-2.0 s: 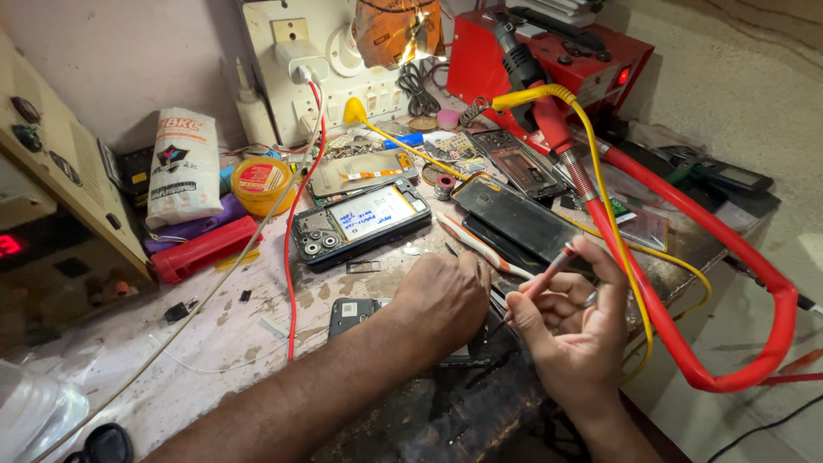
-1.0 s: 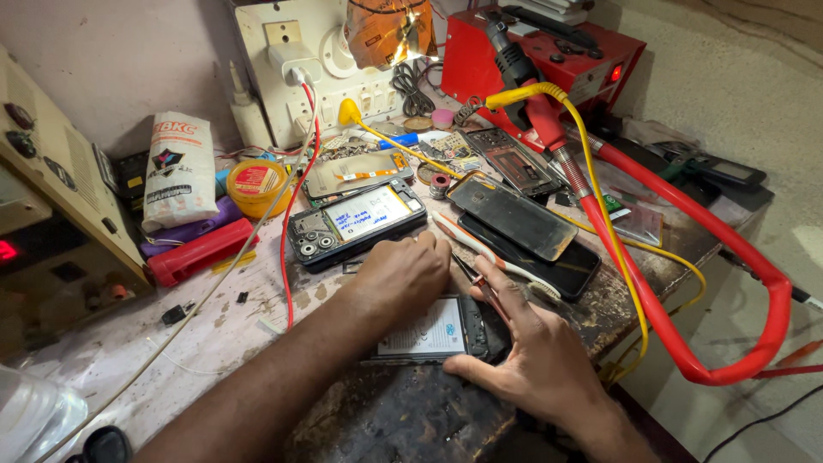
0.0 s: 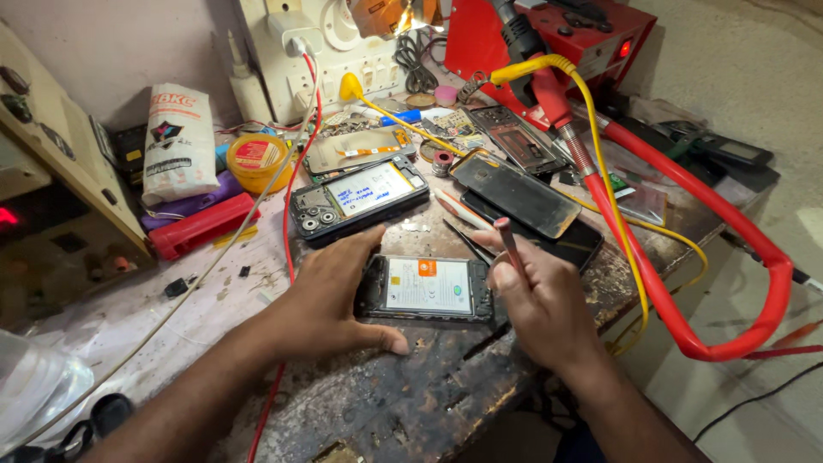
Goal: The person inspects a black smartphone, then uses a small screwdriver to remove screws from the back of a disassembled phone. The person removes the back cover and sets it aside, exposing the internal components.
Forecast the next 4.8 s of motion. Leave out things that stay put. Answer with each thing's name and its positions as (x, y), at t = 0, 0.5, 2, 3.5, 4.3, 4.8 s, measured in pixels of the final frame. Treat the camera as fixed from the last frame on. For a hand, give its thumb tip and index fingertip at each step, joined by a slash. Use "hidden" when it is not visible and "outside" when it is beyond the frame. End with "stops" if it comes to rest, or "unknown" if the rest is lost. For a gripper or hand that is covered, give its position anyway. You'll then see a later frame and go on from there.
small reddish precision screwdriver: (512, 255) (454, 207) (398, 214) (386, 219) (391, 220) (401, 205)
left hand: (400, 350)/(376, 227) (402, 332)/(372, 210) (391, 335)/(346, 190) (383, 264)/(379, 222) (385, 263)/(384, 249) (383, 261)/(383, 253)
right hand: (497, 265)/(481, 231) (435, 215)/(427, 181) (390, 216)/(410, 164) (390, 233)/(392, 179) (381, 241)/(401, 183) (398, 211)/(410, 155)

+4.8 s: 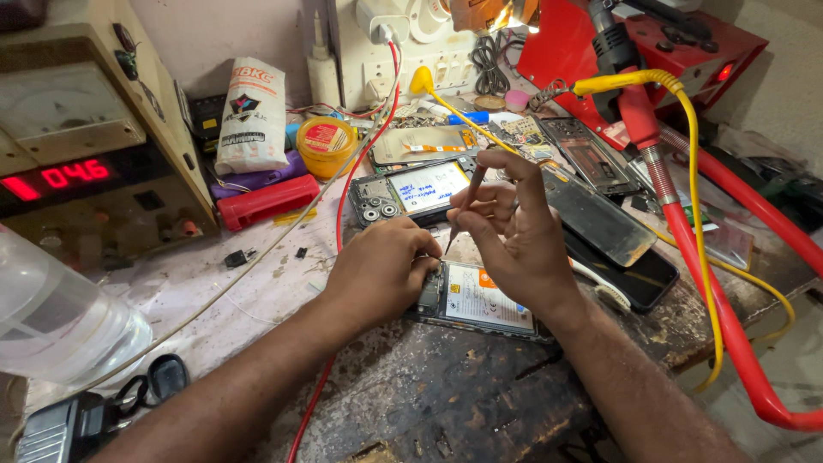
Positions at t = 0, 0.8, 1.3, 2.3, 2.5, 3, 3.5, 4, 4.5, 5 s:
small reddish precision screwdriver: (464, 210) (473, 207) (451, 228) (462, 238) (446, 241) (452, 243) (455, 237) stops
left hand: (435, 263)/(435, 255) (414, 242)/(420, 232) (415, 341)/(429, 257) (424, 333)/(434, 250) (428, 333)/(459, 230) (425, 329)/(436, 241) (431, 327)/(426, 225) (432, 319)/(412, 205) (434, 321)/(442, 273) (436, 317)/(422, 231)
right hand: (460, 215)/(483, 160) (463, 217)/(490, 153) (443, 248)/(462, 180) (440, 251)/(474, 191) (453, 249)/(456, 202) (463, 244)/(463, 200) (462, 244)/(464, 191) (462, 242)/(467, 185) (459, 247)/(467, 189) (449, 259)/(468, 189)

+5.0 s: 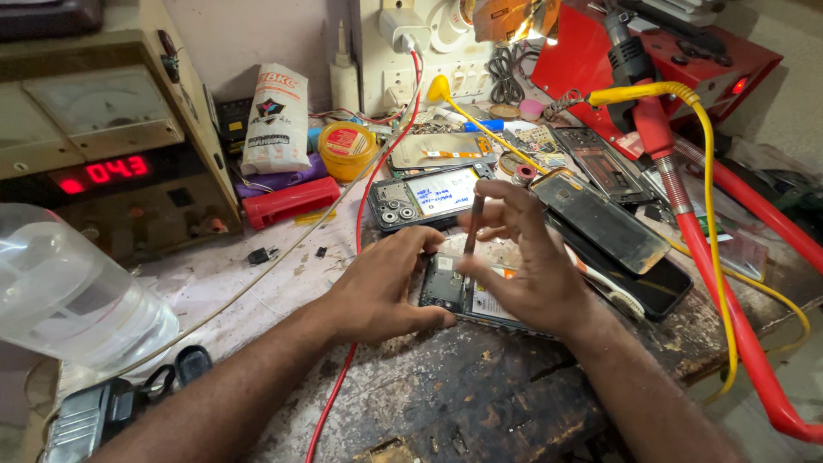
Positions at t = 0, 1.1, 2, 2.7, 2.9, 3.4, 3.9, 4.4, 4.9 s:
small reddish precision screwdriver: (472, 237) (454, 258) (453, 253) (443, 254) (463, 237) (464, 237) (448, 246) stops
left hand: (448, 322)/(436, 237) (444, 330)/(439, 212) (429, 318)/(445, 206) (432, 314)/(442, 262) (428, 317)/(431, 276) (431, 316)/(435, 254) (429, 316)/(439, 262) (431, 316)/(441, 277) (431, 317)/(438, 280)
right hand: (463, 265)/(485, 196) (443, 286)/(466, 216) (438, 272)/(463, 208) (434, 300)/(455, 223) (460, 246)/(485, 190) (455, 246)/(482, 186) (458, 259)/(463, 208) (460, 256)/(467, 207) (454, 262)/(465, 206)

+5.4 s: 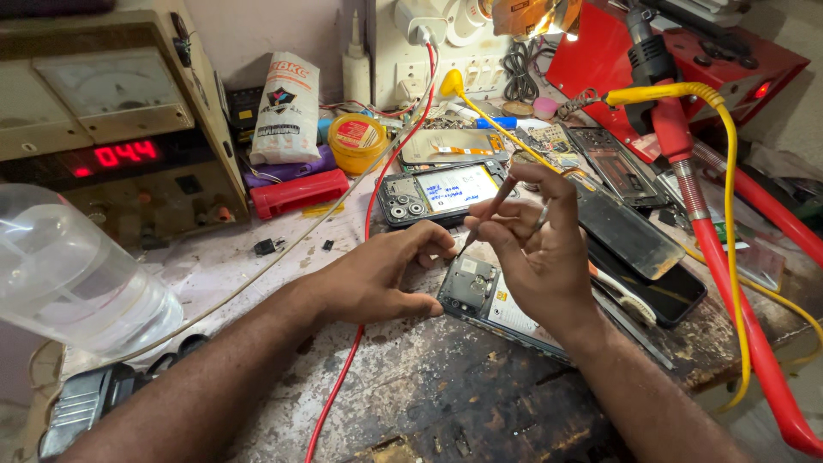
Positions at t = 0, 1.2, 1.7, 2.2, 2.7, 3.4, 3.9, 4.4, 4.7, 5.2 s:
small reddish precision screwdriver: (484, 219) (471, 221) (473, 221) (468, 222) (466, 231) (489, 215) (484, 216) (473, 217) stops
left hand: (436, 314)/(447, 249) (424, 296)/(438, 225) (424, 272)/(443, 215) (415, 280)/(447, 216) (418, 283)/(450, 220) (424, 281)/(444, 212) (424, 278)/(445, 212) (426, 280)/(444, 211) (439, 278)/(439, 203) (453, 278)/(447, 214)
right hand: (483, 226)/(516, 172) (455, 236)/(486, 177) (459, 235)/(492, 174) (452, 248)/(487, 179) (453, 252)/(484, 188) (480, 222)/(518, 167) (476, 225)/(505, 175) (461, 221)/(488, 172) (457, 220)/(480, 173) (469, 219)/(492, 177)

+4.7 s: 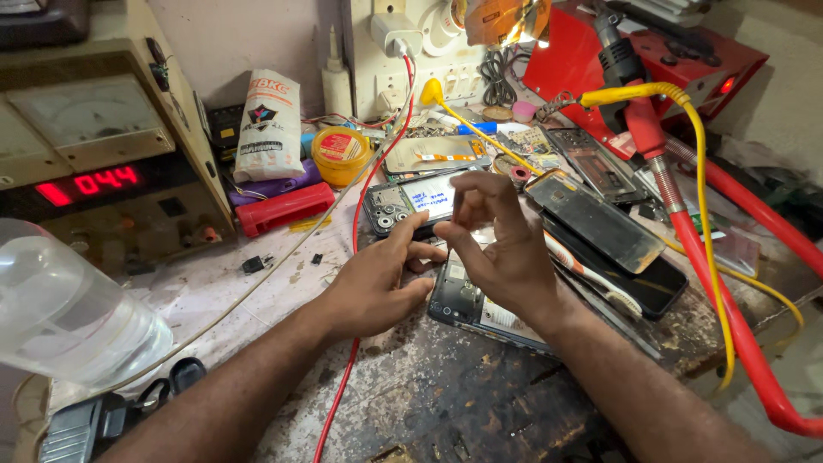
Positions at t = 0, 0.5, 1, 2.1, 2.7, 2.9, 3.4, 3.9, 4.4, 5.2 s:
small reddish precision screwdriver: (455, 224) (460, 223) (458, 221) (519, 261) (521, 264) (524, 265) (526, 266) (519, 262) (531, 230) (513, 221)
opened smartphone with white and orange battery label: (499, 306) (499, 308) (497, 308) (504, 308) (500, 309) (500, 309) (502, 309) (500, 310) (506, 312) (513, 318)
left hand: (428, 284)/(423, 210) (441, 283)/(432, 221) (443, 280)/(439, 226) (465, 279)/(442, 264) (467, 278)/(455, 270) (465, 269)/(458, 268) (463, 263)/(447, 268) (452, 275)/(454, 257) (460, 283)/(460, 261) (463, 289)/(462, 263)
right hand: (441, 226)/(460, 179) (454, 224)/(473, 182) (446, 235)/(468, 178) (534, 270)/(538, 263) (490, 342)/(520, 284) (489, 342)/(518, 287) (549, 263)/(548, 249) (528, 269)/(535, 261) (538, 233)/(544, 221) (500, 232)/(539, 172)

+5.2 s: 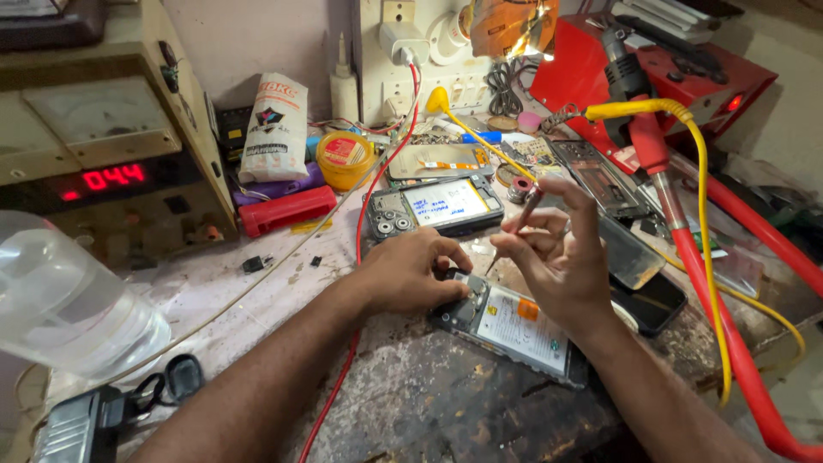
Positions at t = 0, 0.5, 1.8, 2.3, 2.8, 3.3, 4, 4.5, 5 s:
small reddish precision screwdriver: (514, 230) (511, 236) (500, 234) (515, 231) (555, 259) (528, 275) stops
left hand: (462, 296)/(462, 269) (464, 297)/(477, 274) (466, 291)/(477, 270) (468, 287)/(474, 277) (475, 271)/(473, 271) (485, 276)/(471, 269) (468, 287)/(435, 267) (474, 303)/(456, 286) (462, 290)/(432, 284)
right hand: (501, 241)/(543, 181) (498, 247)/(536, 190) (492, 249)/(522, 188) (512, 242)/(550, 185) (539, 276)/(599, 215) (523, 282)/(560, 233) (521, 284)/(560, 234) stops

